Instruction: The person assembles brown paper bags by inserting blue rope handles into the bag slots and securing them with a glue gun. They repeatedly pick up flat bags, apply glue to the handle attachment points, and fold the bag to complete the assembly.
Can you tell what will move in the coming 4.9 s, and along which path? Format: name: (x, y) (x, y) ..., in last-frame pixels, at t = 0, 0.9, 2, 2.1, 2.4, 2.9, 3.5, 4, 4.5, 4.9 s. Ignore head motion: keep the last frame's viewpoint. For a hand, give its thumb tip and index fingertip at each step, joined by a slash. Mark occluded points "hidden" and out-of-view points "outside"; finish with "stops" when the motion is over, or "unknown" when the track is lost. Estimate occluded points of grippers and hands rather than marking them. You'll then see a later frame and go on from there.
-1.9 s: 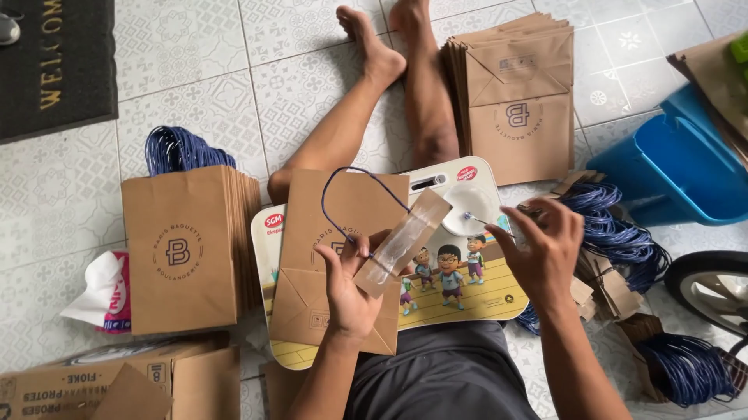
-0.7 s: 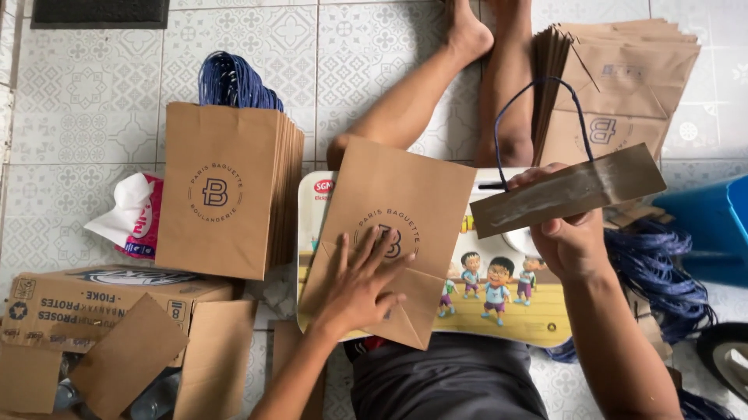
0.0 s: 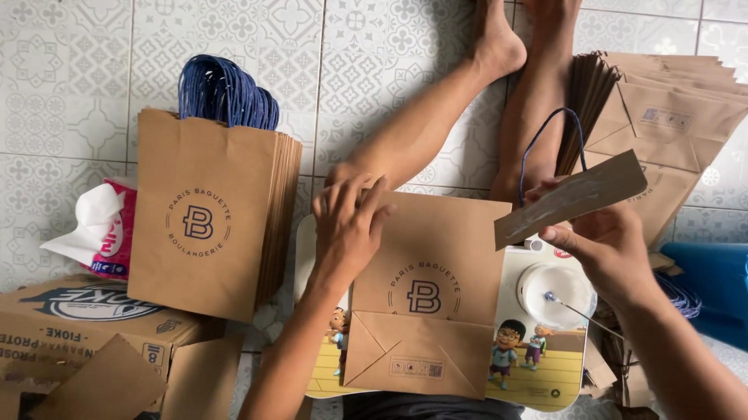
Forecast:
brown paper bag: (428, 292) (431, 280) (420, 274) (420, 273) (421, 270) (423, 267) (427, 267) (426, 263) (423, 267) (423, 272)
blue rope handle with paper strip: (568, 192) (447, 152) (430, 190) (429, 191) (433, 186) (423, 184) (426, 185) (424, 183) (421, 187) (422, 194)
left hand: (393, 206)/(386, 180) (393, 230)/(397, 235) (386, 221)/(388, 224) (386, 220)/(389, 222) (388, 219)/(390, 218) (398, 218)/(395, 210) (395, 222)/(398, 212) (392, 209)/(394, 205) (381, 215)/(387, 209) (361, 222)/(384, 225)
right hand: (544, 233)/(546, 187) (444, 201)/(448, 157) (428, 225)/(430, 199) (427, 219)/(426, 195) (433, 206)/(421, 193) (424, 195)/(427, 197) (470, 205)/(464, 204) (474, 206)/(458, 210) (485, 223)/(458, 220) (484, 225)/(456, 225)

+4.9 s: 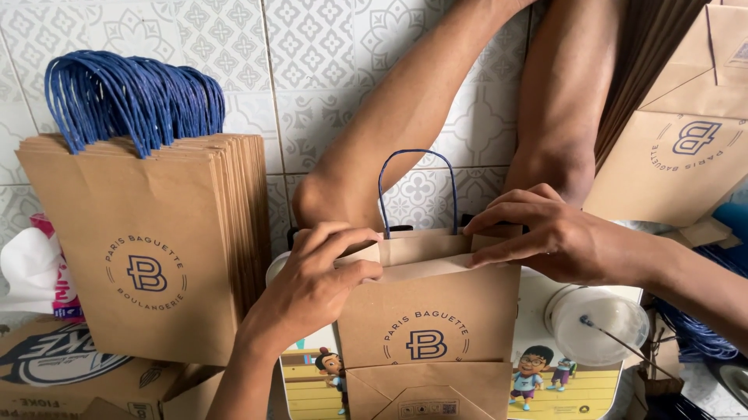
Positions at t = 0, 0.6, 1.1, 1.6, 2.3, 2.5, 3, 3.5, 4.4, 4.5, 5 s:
brown paper bag: (428, 336) (428, 339) (428, 340) (427, 339) (427, 338) (426, 338) (426, 338) (426, 343) outside outside (373, 314)
blue rope handle with paper strip: (420, 222) (420, 227) (422, 237) (420, 234) (419, 232) (419, 231) (419, 232) (428, 244) outside outside (537, 358)
left hand: (343, 268)/(373, 275) (373, 275)/(376, 273) (376, 277)/(374, 279) (383, 282)/(374, 273) (382, 280)/(375, 272) (383, 281)/(375, 270) (383, 280)/(375, 269) (399, 298)/(385, 290) outside unknown
right hand: (505, 260)/(468, 262) (503, 258)/(467, 259) (510, 257)/(485, 252) (508, 259)/(484, 254) (506, 256)/(480, 252) (505, 252)/(481, 249) (498, 258)/(479, 250) (460, 293)/(473, 294) unknown

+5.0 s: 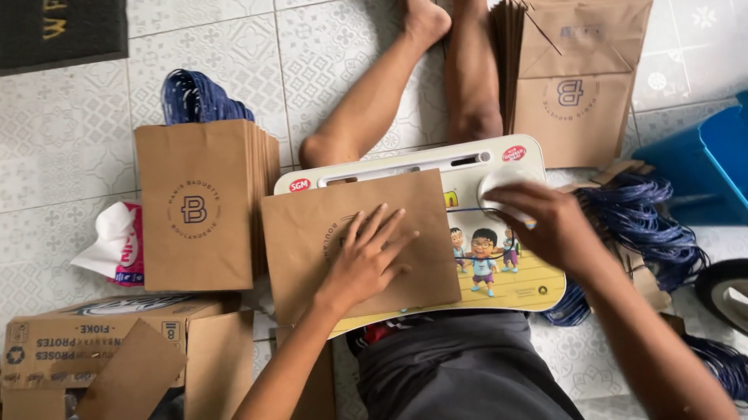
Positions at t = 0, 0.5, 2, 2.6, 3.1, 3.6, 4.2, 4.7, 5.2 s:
brown paper bag: (360, 247) (360, 275) (364, 280) (354, 301) stops
blue rope handle with paper strip: (482, 233) (477, 238) (456, 232) (452, 240) stops
blue rope handle with paper strip: hidden hidden hidden hidden (587, 265) (688, 197) (473, 184) hidden hidden
left hand: (412, 270)/(411, 237) (429, 250)/(427, 223) (459, 208)/(460, 205) (602, 242)/(615, 243) (581, 290)/(584, 294) (472, 197)/(473, 184) (448, 207)/(449, 202) unknown
right hand: (497, 216)/(483, 198) (435, 291)/(439, 253) (558, 279)/(559, 267) (574, 262)/(583, 260) (592, 261)/(589, 253) (695, 220)/(733, 212) (483, 204)/(496, 184) (551, 171)/(555, 159) (553, 168)/(554, 166)

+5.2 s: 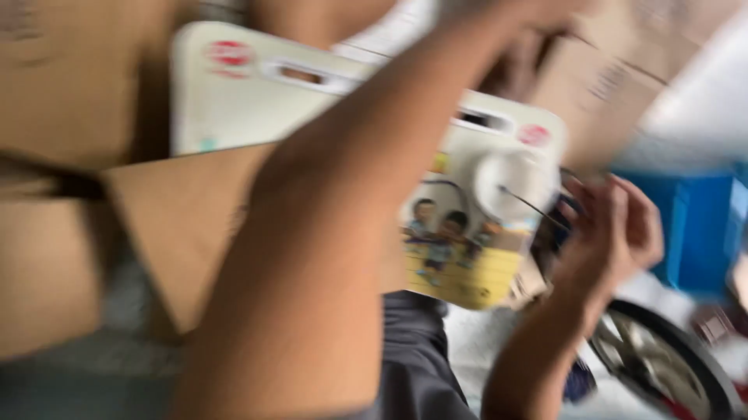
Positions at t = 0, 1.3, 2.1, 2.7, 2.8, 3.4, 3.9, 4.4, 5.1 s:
blue rope handle with paper strip: hidden (468, 119) (478, 144) (433, 152) (433, 153) (431, 151) (431, 152) (442, 156) (433, 149)
thin glue applicator stick: (538, 210) (556, 222) (519, 213) (451, 190) (449, 190) (455, 191) (446, 184) (406, 188) (462, 181)
left hand: (615, 3)/(590, 40) (427, 131)/(430, 97) (433, 166)/(436, 136) (394, 158)/(403, 139) (395, 157)/(404, 140) (389, 134)/(395, 146) (396, 131)/(398, 146) (404, 134)/(403, 145) (394, 129)/(394, 141)
right hand: (607, 188)/(608, 184) (576, 246)/(581, 244) (538, 235)/(534, 235) (460, 220)/(461, 218) (460, 219)/(459, 216) (460, 210)/(461, 208) (452, 209)/(455, 203) (424, 219)/(423, 211) (468, 208)/(473, 201)

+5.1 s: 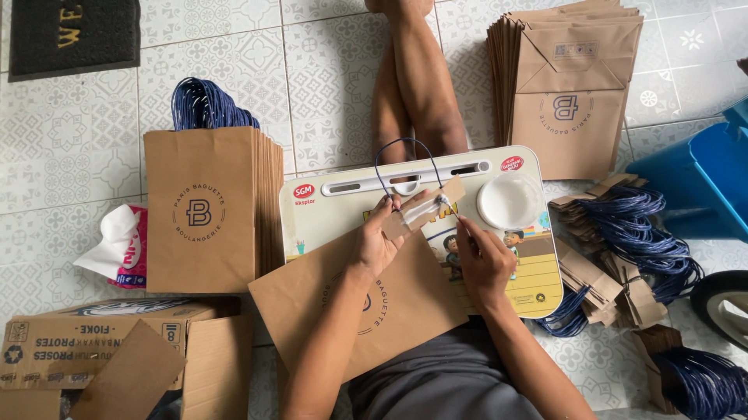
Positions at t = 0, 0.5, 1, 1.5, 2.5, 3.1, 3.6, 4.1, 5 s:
thin glue applicator stick: (455, 213) (418, 235) (458, 214) (443, 221) (461, 211) (426, 228) (464, 208) (417, 238) (451, 221)
right hand: (463, 228)/(462, 221) (433, 247)/(427, 243) (464, 227)/(463, 221) (451, 233)/(447, 228) (468, 226)/(468, 219) (441, 239)/(434, 232) (470, 226)/(470, 216) (430, 249)/(423, 243) (455, 232)/(454, 223)

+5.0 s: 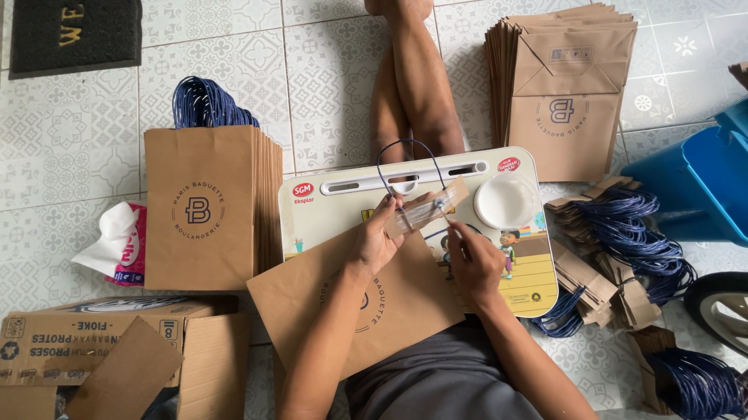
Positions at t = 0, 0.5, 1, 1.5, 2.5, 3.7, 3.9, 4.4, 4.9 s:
brown paper bag: (355, 300) (355, 300) (355, 300) (355, 300) (355, 300) (380, 238) (393, 227) (404, 224) (405, 203)
blue rope handle with paper strip: (445, 244) (445, 244) (445, 244) (445, 244) (445, 244) (419, 131) (370, 108) (373, 103) (406, 135)
blue rope handle with paper strip: (423, 201) (421, 203) (421, 203) (412, 200) (464, 218) (571, 194) (562, 136) (494, 56) (430, 47)
thin glue applicator stick: (449, 220) (458, 215) (421, 232) (522, 217) (538, 232) stops
left hand: (394, 195)/(398, 202) (391, 195)/(396, 202) (390, 194)/(395, 201) (380, 195)/(386, 201) (418, 201)/(428, 209) (337, 184)/(326, 180) (343, 184)/(320, 173) (365, 164)/(350, 151) (374, 168)/(370, 166)
right hand: (452, 230)/(451, 221) (466, 227)/(465, 220) (432, 246)/(426, 241) (528, 231)/(528, 226) (438, 257)/(451, 210) (533, 230)/(549, 181) (526, 181)/(542, 133) (475, 99)/(480, 68) (425, 92)/(426, 72)

